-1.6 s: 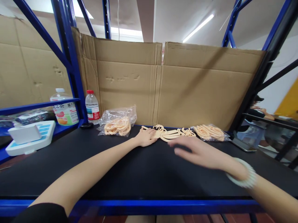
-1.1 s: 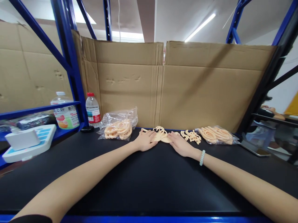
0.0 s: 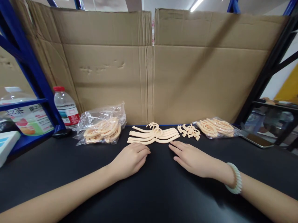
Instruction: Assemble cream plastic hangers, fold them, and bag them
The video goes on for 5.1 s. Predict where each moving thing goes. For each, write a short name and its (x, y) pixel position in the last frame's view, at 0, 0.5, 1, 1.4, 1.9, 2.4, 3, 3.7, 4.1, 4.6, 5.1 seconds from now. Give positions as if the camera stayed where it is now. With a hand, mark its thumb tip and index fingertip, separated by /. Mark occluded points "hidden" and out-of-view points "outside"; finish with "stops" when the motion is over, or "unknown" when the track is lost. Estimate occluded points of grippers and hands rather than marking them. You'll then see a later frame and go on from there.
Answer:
cream plastic hanger: (155, 139) (155, 139) (155, 139) (156, 141) (157, 142) (155, 133) (154, 136) (154, 138) (155, 139) (156, 134) (152, 132)
cream hanger arm extension: hidden hidden hidden hidden (195, 124) (185, 124) (188, 133) (186, 135) (188, 137) (190, 136) (192, 131)
left hand: (146, 155)/(151, 155) (145, 154)/(151, 155) (141, 150)/(145, 144) (141, 148)/(144, 145) (143, 148)/(147, 148) (141, 145)/(148, 142) (141, 145)/(146, 144) (141, 145)/(146, 145) (141, 146)/(147, 146) (143, 146)/(149, 144) (141, 145)/(145, 142)
right hand: (174, 158)/(168, 147) (176, 157)/(169, 149) (187, 136)/(182, 133) (186, 134)/(182, 136) (195, 121)/(193, 121) (187, 133)/(189, 132) (183, 140)/(184, 141) (183, 141)/(186, 144) (180, 143)/(187, 144) (181, 140)/(188, 141) (186, 132)/(185, 133)

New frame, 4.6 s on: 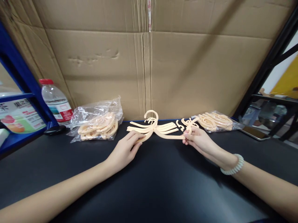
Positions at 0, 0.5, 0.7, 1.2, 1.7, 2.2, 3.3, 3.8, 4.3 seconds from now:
cream plastic hanger: (154, 129) (150, 128) (150, 131) (155, 145) (154, 148) (150, 148) stops
cream hanger arm extension: (189, 130) (191, 125) (191, 126) (195, 145) (199, 149) (197, 148) stops
left hand: (141, 142)/(147, 139) (139, 141)/(143, 137) (136, 144)/(139, 142) (139, 155)/(142, 154) (137, 152)/(139, 154) (134, 139)/(134, 139) (131, 134)/(130, 133) (131, 136)/(131, 133) (133, 137)/(135, 134)
right hand: (180, 135)/(187, 135) (185, 127)/(185, 127) (192, 122)/(191, 122) (194, 145)/(195, 144) (196, 150)/(198, 148) (194, 150)/(197, 148) (192, 150)/(196, 148) (190, 146)/(195, 146) (186, 134)/(181, 131)

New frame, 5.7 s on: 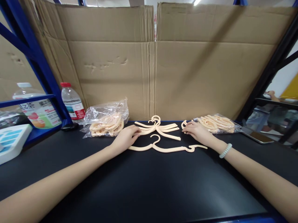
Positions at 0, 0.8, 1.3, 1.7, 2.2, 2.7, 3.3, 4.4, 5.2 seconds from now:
cream plastic hanger: (156, 128) (155, 126) (155, 127) (156, 127) (156, 128) (156, 129) (158, 130) (156, 126) (151, 135)
cream hanger arm extension: hidden (184, 123) (180, 121) (192, 118) (189, 127) (189, 129) (189, 128) (193, 125) (193, 134)
left hand: (138, 134)/(140, 135) (139, 135)/(141, 136) (139, 136)/(140, 136) (139, 136)/(140, 137) (139, 136)/(141, 137) (140, 136)/(141, 137) (140, 136)/(142, 137) (142, 137)/(143, 135) (131, 141)/(128, 145)
right hand: (187, 131)/(182, 133) (193, 120)/(190, 120) (189, 124)/(186, 124) (187, 128)/(189, 128) (185, 130)/(186, 132) (184, 132)/(187, 135) (184, 132)/(189, 135) (185, 127)/(190, 129) (193, 133)/(190, 132)

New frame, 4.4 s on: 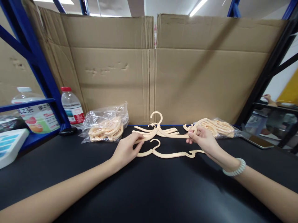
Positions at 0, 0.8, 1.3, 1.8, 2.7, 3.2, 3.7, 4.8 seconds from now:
cream plastic hanger: (157, 131) (152, 140) (152, 158) (157, 149) (156, 150) stops
cream hanger arm extension: (194, 130) (194, 139) (196, 158) (196, 151) stops
left hand: (142, 142)/(143, 140) (131, 146)/(128, 150) (128, 157)/(129, 160) (133, 150)/(135, 154) (133, 150)/(135, 149) (132, 148)/(134, 149) (130, 143)/(133, 143) (130, 145)/(135, 145)
right hand: (186, 132)/(191, 133) (194, 138)/(191, 137) (196, 159)/(197, 156) (196, 152)/(199, 150) (196, 153)/(192, 149) (194, 151)/(191, 150) (191, 132)/(190, 133) (192, 133)/(191, 135)

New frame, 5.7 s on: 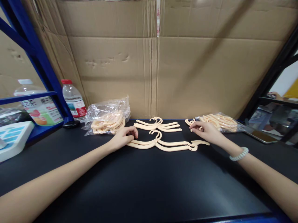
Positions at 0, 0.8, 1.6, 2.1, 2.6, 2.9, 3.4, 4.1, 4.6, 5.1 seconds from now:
cream plastic hanger: (157, 128) (156, 127) (164, 114) (160, 119) (158, 120) (158, 119) (157, 117) (157, 116) (157, 116) (158, 118)
cream hanger arm extension: hidden hidden hidden hidden hidden hidden (191, 127) (186, 119) (194, 113) (194, 118)
left hand: (132, 138)/(136, 139) (132, 133)/(134, 135) (135, 128)/(137, 119) (140, 133)/(142, 133) (139, 131)/(136, 137) stops
right hand: (192, 129)/(190, 129) (179, 132)/(179, 133) (187, 126)/(192, 127) (184, 130)/(189, 131) (194, 125)/(192, 124) (196, 126)/(190, 125) (192, 127)/(188, 128) (196, 118)/(195, 118) (194, 121)/(194, 120) (190, 123)/(191, 125)

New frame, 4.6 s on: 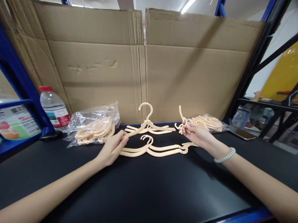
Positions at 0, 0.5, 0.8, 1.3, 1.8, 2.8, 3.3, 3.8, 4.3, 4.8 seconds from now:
cream plastic hanger: (147, 122) (148, 124) (150, 127) (150, 128) (151, 129) (143, 134) (146, 147) (146, 155) stops
cream hanger arm extension: (183, 117) (182, 122) (180, 126) (179, 127) (180, 127) (182, 128) (184, 145) (187, 154) (184, 150) (184, 150)
left hand: (128, 138)/(126, 143) (128, 138)/(126, 144) (129, 140)/(127, 144) (129, 140)/(128, 144) (129, 141)/(127, 146) (121, 146)/(120, 150) (118, 154)/(118, 157) (116, 156)/(118, 162) (121, 160)/(129, 157) (145, 168)/(146, 148)
right hand: (183, 125)/(184, 124) (180, 127)/(180, 129) (178, 130)/(180, 132) (177, 135)/(181, 135) unknown

